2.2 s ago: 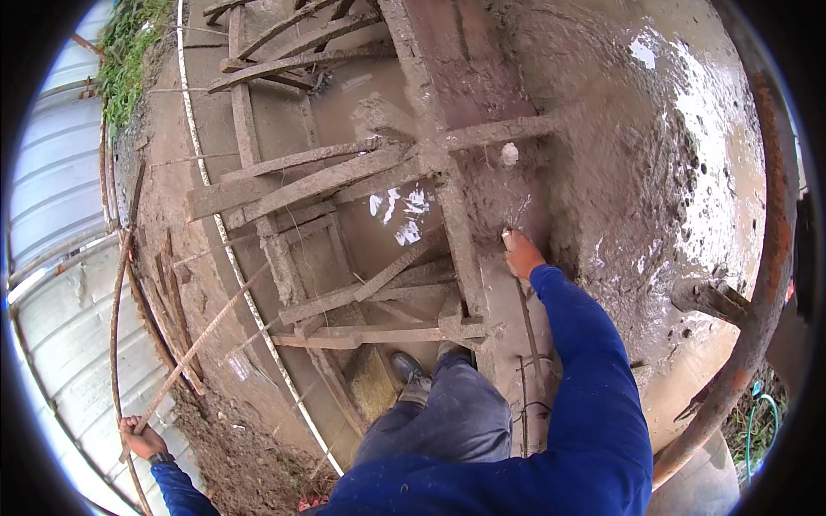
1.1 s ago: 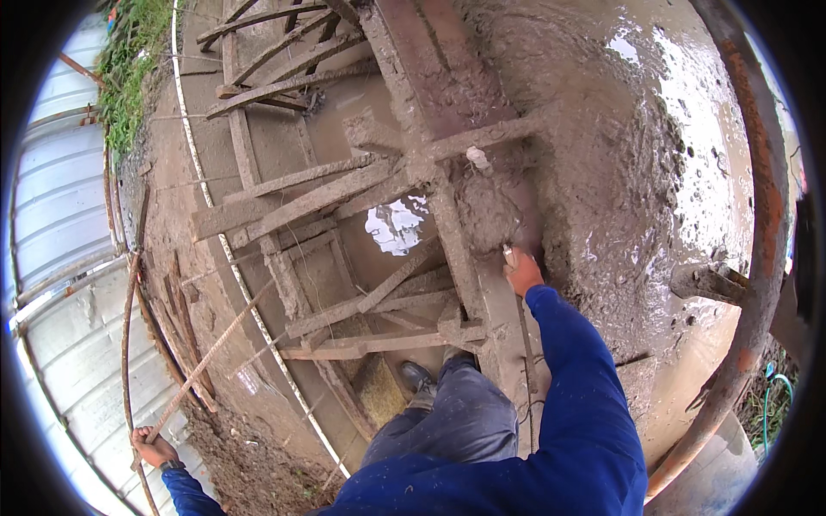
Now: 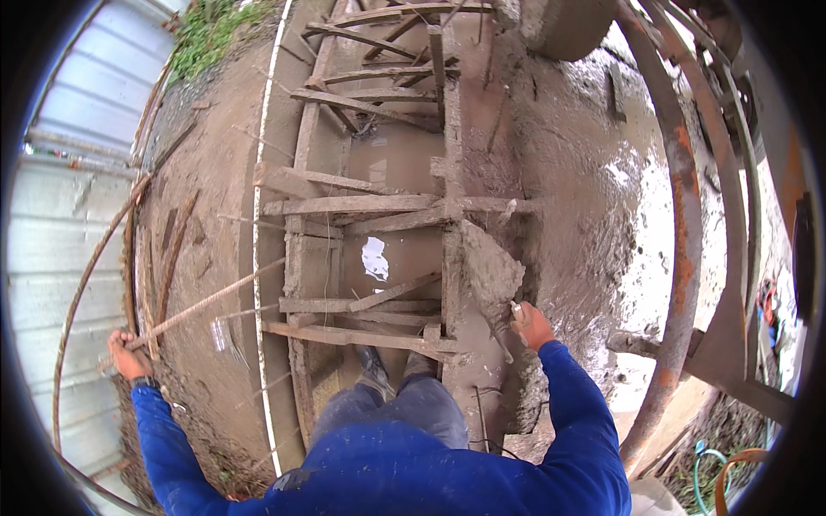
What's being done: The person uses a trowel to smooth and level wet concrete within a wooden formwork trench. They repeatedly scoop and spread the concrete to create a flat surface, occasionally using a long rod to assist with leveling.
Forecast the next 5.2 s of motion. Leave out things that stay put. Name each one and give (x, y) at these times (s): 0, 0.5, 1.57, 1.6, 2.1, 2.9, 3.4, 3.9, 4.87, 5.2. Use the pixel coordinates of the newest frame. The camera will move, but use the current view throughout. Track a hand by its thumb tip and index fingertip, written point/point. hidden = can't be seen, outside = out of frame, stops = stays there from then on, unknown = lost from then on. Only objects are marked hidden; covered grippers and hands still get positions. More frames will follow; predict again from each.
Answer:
pointed masonry trowel: (497, 279) (475, 268) (269, 256) (266, 250) (262, 227) (255, 207) (247, 206) (249, 191) (328, 302) (348, 331)
long steel rebar rod: (191, 310) (179, 329) (142, 347) (141, 344) (136, 337) (139, 342) (144, 351) (141, 361) (179, 370) (172, 374)
left hand: (115, 334)/(118, 329) (131, 344)/(131, 340) (144, 362)/(142, 366) (144, 361)/(141, 365) (136, 358)/(134, 361) (139, 365)/(138, 367) (147, 372)/(143, 373) (140, 351)/(138, 354) (187, 380)/(180, 381) (176, 390)/(172, 389)
right hand: (514, 325)/(523, 314) (512, 324)/(520, 307) (291, 302)/(296, 295) (287, 298)/(292, 291) (277, 265)/(281, 259) (259, 206)/(261, 207) (252, 202)/(254, 204) (254, 204)/(257, 192) (336, 318)/(345, 301) (324, 321)/(328, 305)

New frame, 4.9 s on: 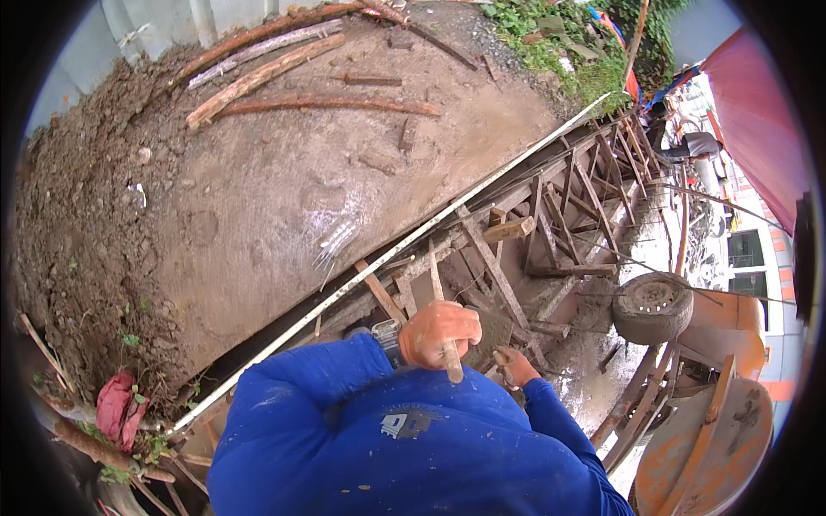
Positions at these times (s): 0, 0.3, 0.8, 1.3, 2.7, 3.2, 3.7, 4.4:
pointed masonry trowel: (488, 338) (507, 373) (483, 334) (478, 333) (473, 336) (471, 337) (481, 341) (467, 332)
long steel rebar rod: (440, 307) (445, 310) (416, 300) (418, 283) (413, 313) (488, 271) (429, 300) (536, 248)
left hand: (462, 335)/(466, 334) (481, 350)/(482, 346) (459, 278)/(468, 287) (426, 300)/(431, 303) (433, 332)/(442, 336) (503, 277)/(516, 284) (460, 291)/(467, 294) (530, 262)/(535, 265)
right hand: (496, 357)/(497, 348) (492, 353)/(491, 342) (494, 357)/(494, 349) (490, 360)/(488, 348) (486, 360)/(484, 349) (483, 360)/(481, 352) (491, 365)/(490, 357) (482, 361)/(477, 344)

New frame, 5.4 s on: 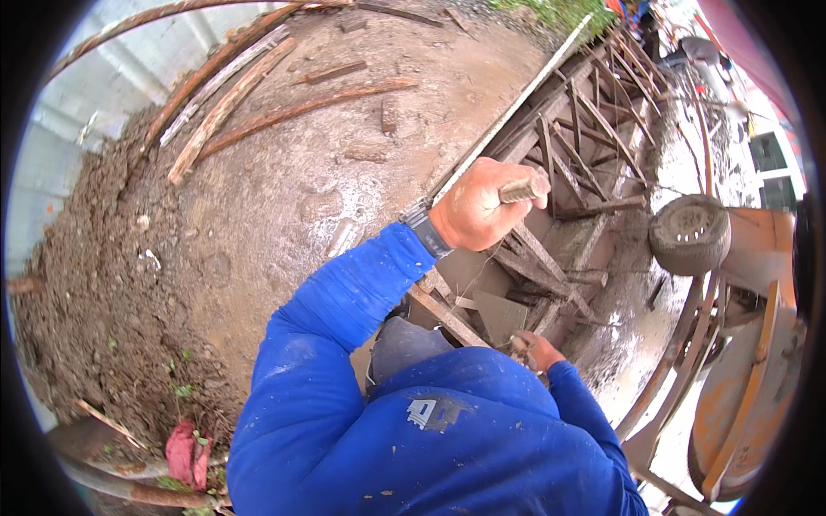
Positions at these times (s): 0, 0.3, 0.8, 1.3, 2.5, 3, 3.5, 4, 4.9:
pointed masonry trowel: (503, 319) (505, 316) (512, 322) (511, 296) (470, 270) (476, 280) (466, 271) (486, 235) (481, 257)
long steel rebar rod: (516, 191) (566, 154) (494, 212) (482, 249) (475, 250) (499, 242) (488, 235) (492, 229) (493, 228)
left hand: (532, 194)/(543, 201) (567, 181)/(579, 193) (521, 192)/(530, 192) (476, 206)/(483, 201) (459, 213)/(469, 210) (481, 238)/(488, 228) (486, 236)/(489, 225) (495, 232)/(494, 222) (506, 228)/(489, 222)
right hand: (518, 349)/(515, 335) (517, 348)/(515, 331) (515, 360)/(519, 342) (507, 342)/(516, 322) (449, 303)/(458, 297) (496, 302)/(497, 300) (493, 275)/(494, 271) (514, 244)/(515, 239) (478, 288)/(481, 283)

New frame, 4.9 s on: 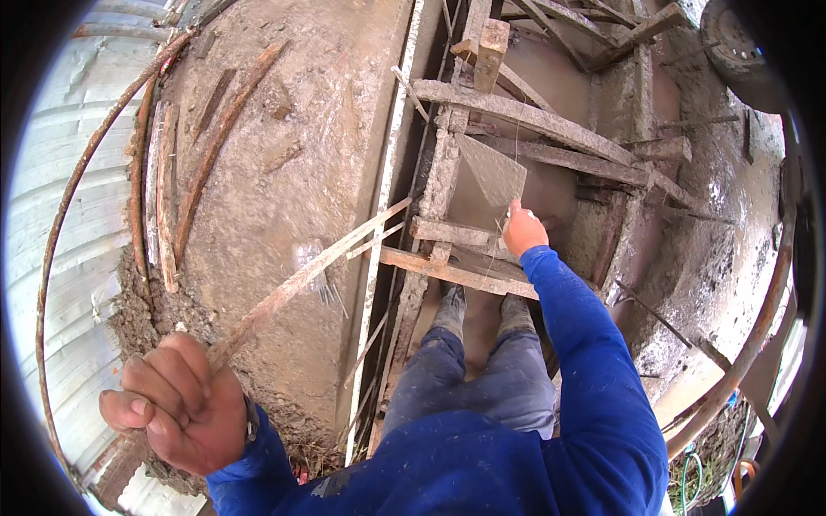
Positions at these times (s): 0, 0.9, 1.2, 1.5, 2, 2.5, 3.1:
pointed masonry trowel: (498, 179) (458, 195) (438, 180) (454, 174) (453, 196) (439, 185) (529, 206)
long steel rebar rod: (281, 295) (286, 330) (264, 348) (241, 357) (232, 349) (281, 320) (345, 283)
left hand: (153, 426)/(146, 415) (181, 451)/(174, 441) (187, 452)/(178, 441) (191, 454)/(183, 441) (190, 455)/(185, 446) (185, 451)/(180, 438) (136, 379)/(124, 362)
right hand: (512, 223)/(515, 213) (455, 234)/(465, 229) (439, 232)/(451, 224) (460, 229)/(470, 215) (472, 229)/(477, 218) (450, 222)/(456, 213) (532, 262)/(536, 255)

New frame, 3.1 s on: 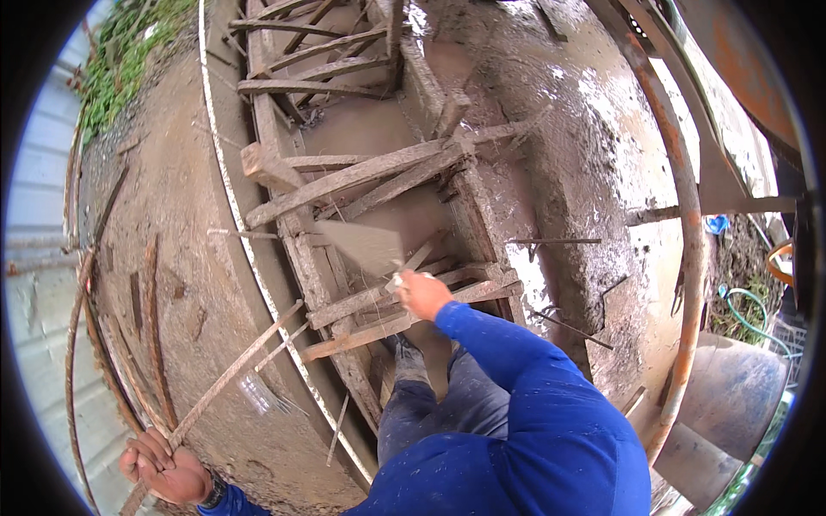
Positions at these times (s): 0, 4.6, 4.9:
pointed masonry trowel: (372, 250) (532, 225) (524, 225)
long steel rebar rod: (222, 381) hidden (233, 336)
right hand: (403, 289)/(407, 281) (528, 263)/(532, 246) (516, 263)/(522, 253)

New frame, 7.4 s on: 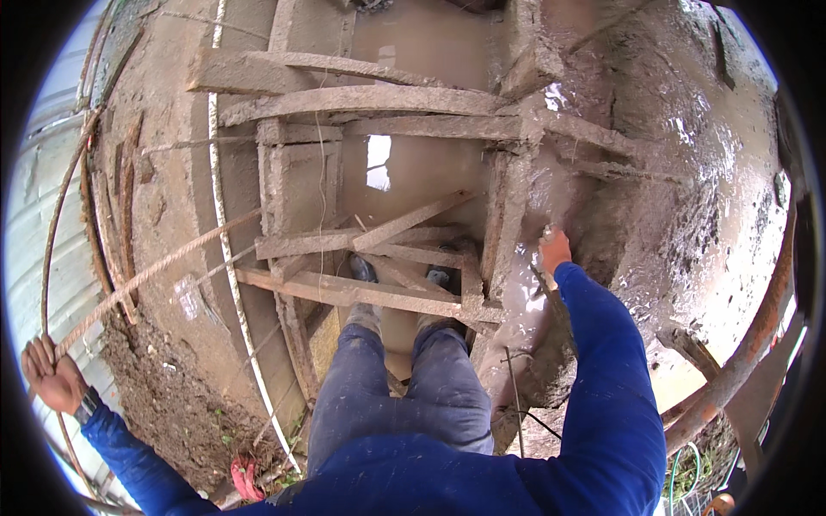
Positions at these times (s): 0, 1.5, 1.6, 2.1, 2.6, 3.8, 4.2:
pointed masonry trowel: (552, 213) (557, 213) (559, 216) (572, 229) (554, 223) (274, 203) (279, 193)
long steel rebar rod: (142, 277) (147, 263) (144, 262) (127, 299) (120, 343) (103, 417) (106, 417)
right hand: (539, 242)/(547, 231) (561, 273)/(569, 261) (567, 275)/(573, 266) (585, 298)/(591, 285) (588, 303)/(598, 287) (310, 261)/(303, 248) (283, 227)/(290, 227)

